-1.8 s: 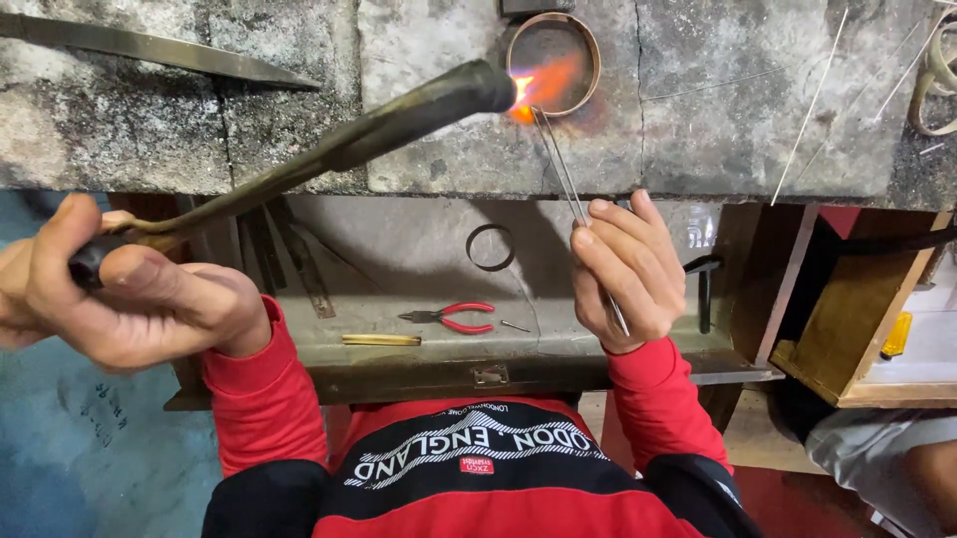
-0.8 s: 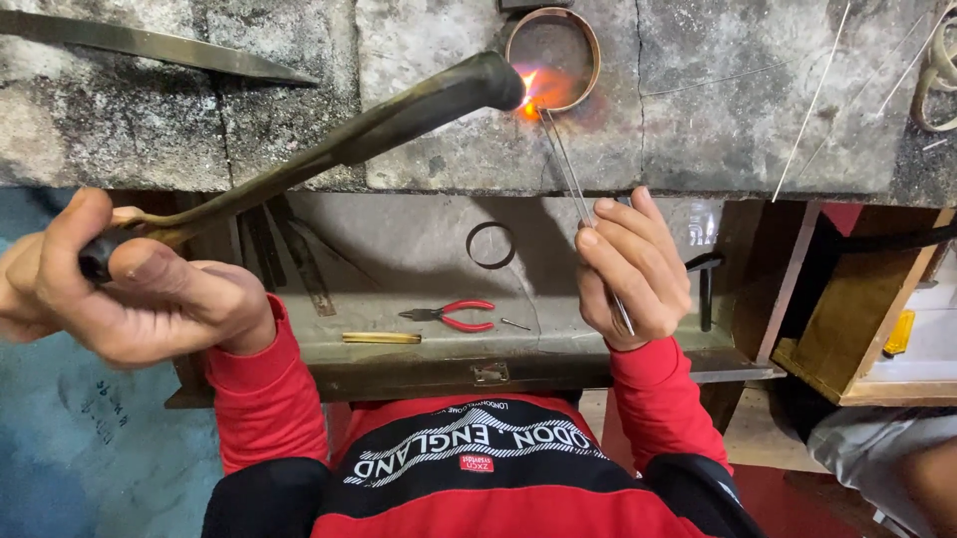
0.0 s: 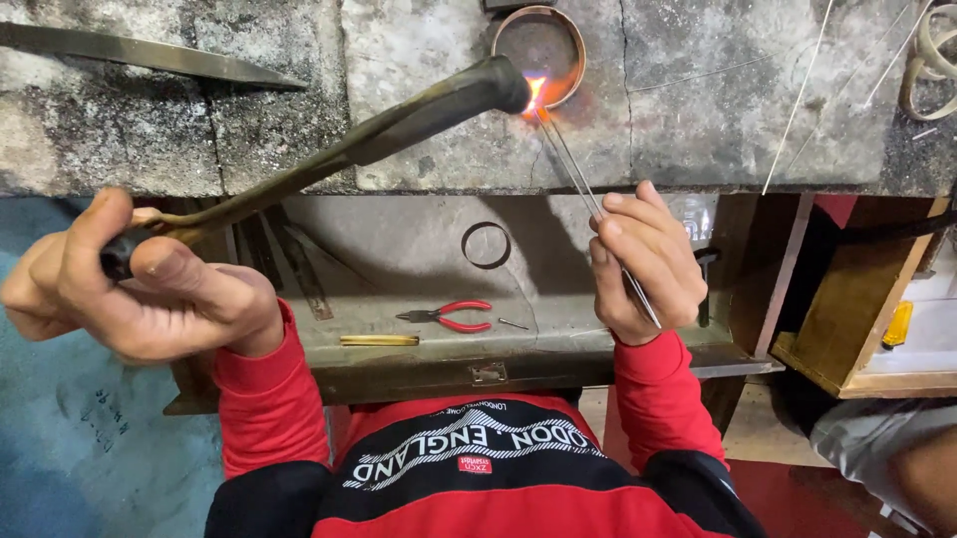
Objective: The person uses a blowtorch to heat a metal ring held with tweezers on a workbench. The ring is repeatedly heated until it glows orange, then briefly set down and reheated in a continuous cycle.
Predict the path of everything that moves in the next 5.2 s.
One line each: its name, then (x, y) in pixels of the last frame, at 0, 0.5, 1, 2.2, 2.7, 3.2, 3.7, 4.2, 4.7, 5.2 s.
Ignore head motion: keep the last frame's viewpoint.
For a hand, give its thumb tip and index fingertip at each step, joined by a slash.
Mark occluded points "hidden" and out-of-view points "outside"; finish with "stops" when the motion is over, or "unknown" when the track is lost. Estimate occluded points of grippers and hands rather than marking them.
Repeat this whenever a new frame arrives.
dark metal blowtorch: (317, 167) (299, 168) (256, 134) (299, 182) (324, 182) (331, 169) (318, 183) (289, 191) (276, 190) (241, 171)
long steel tweezers: (598, 218) (594, 217) (632, 213) (585, 222) stops
left hand: (151, 256)/(119, 195) (132, 267)/(103, 205) (99, 256)/(65, 204) (126, 275)/(105, 215) (157, 281)/(120, 216) (165, 271)/(127, 207) (145, 275)/(118, 215) (121, 292)/(94, 230) (102, 298)/(73, 235) (64, 292)/(49, 237)
right hand: (603, 240)/(606, 230) (598, 240)/(598, 232) (629, 222)/(636, 221) (591, 242)/(587, 233) stops

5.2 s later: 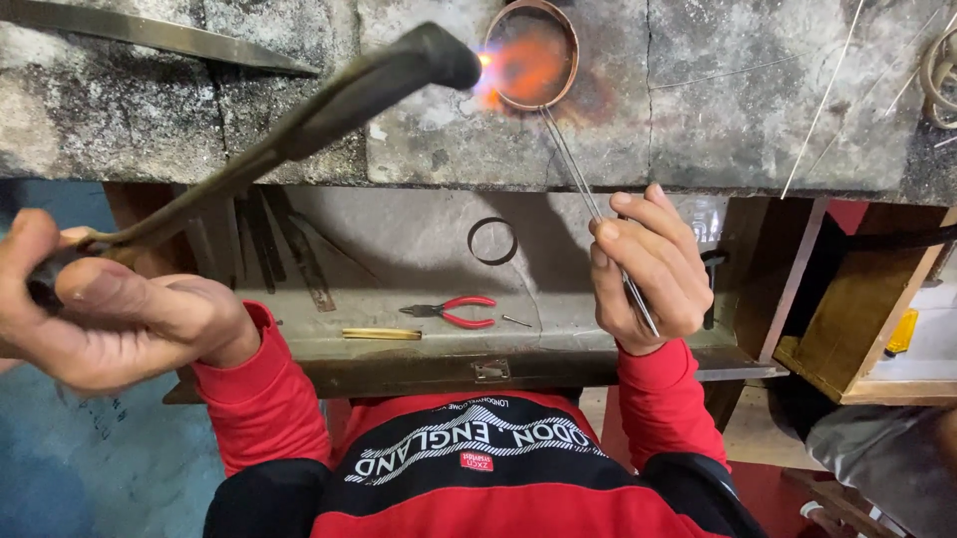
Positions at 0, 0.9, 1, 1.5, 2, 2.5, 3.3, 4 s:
dark metal blowtorch: (251, 161) (345, 177) (337, 180) (274, 177) (178, 113) (192, 118) (168, 114) (319, 173)
long steel tweezers: (600, 221) (607, 222) (606, 222) (591, 221) (653, 190) (702, 51) (724, 106) (668, 218)
copper-colored metal ring: (531, 55) (531, 55) (531, 55) (531, 55) (533, 56) (523, 77) (530, 79) (548, 52)
left hand: (68, 282)/(52, 224) (172, 265)/(143, 201) (163, 267)/(136, 207) (91, 284)/(64, 221) (36, 275)/(5, 227) (49, 270)/(16, 209) (28, 273)/(2, 223) (155, 271)/(113, 203)
right hand: (604, 243)/(602, 234) (607, 244)/(608, 229) (607, 243)/(607, 227) (596, 245)/(593, 236) (657, 194)/(661, 176) (648, 77)/(649, 48) (705, 96)/(691, 77) (672, 237)/(691, 236)

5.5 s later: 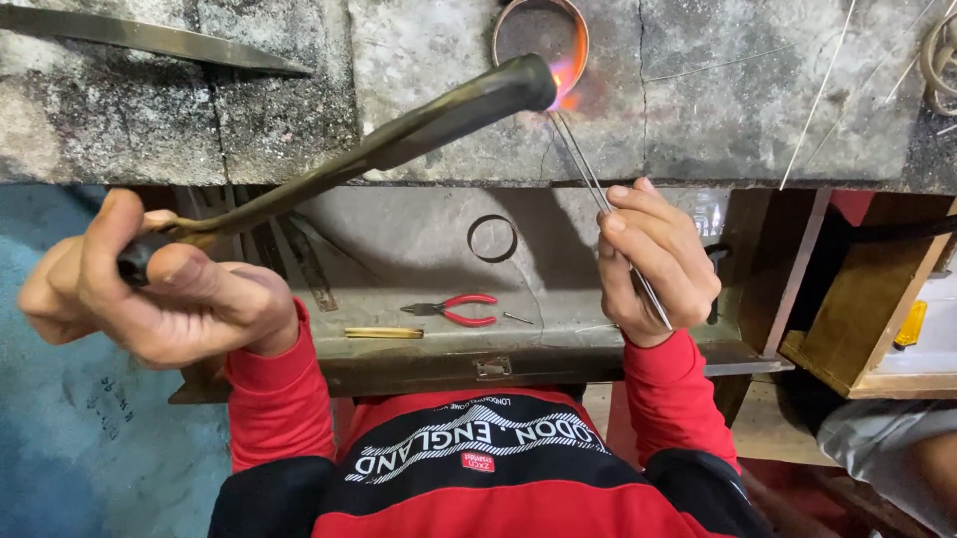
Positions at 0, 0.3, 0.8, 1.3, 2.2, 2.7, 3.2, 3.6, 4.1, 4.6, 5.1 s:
dark metal blowtorch: (332, 170) (363, 152) (351, 168) (321, 177) (280, 174) (356, 164) (256, 160) (285, 176) (337, 181) (341, 165) (285, 172)
left hand: (170, 266)/(125, 197) (188, 251)/(149, 182) (176, 267)/(139, 198) (152, 277)/(120, 213) (103, 286)/(69, 222) (175, 269)/(129, 194) (88, 278)/(52, 222) (115, 288)/(75, 223) (155, 271)/(130, 207) (165, 260)/(134, 197) (106, 284)/(70, 224)

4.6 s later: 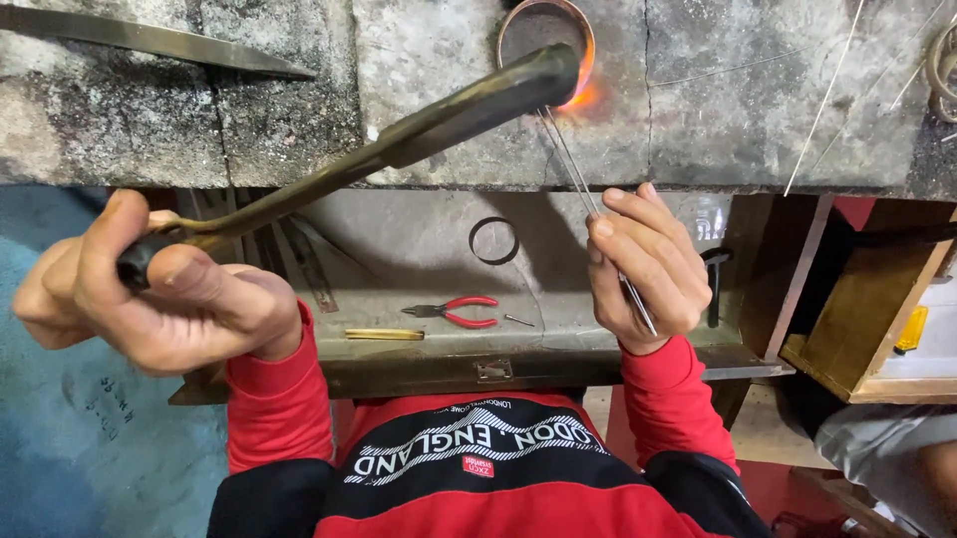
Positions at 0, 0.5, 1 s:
dark metal blowtorch: (344, 169) (287, 176) (349, 163)
long steel tweezers: (598, 220) (598, 221) (622, 221)
left hand: (167, 266)/(135, 201) (106, 289)/(70, 228) (165, 259)/(142, 195)
right hand: (599, 238)/(596, 231) (597, 234)/(596, 231) (623, 241)/(626, 226)

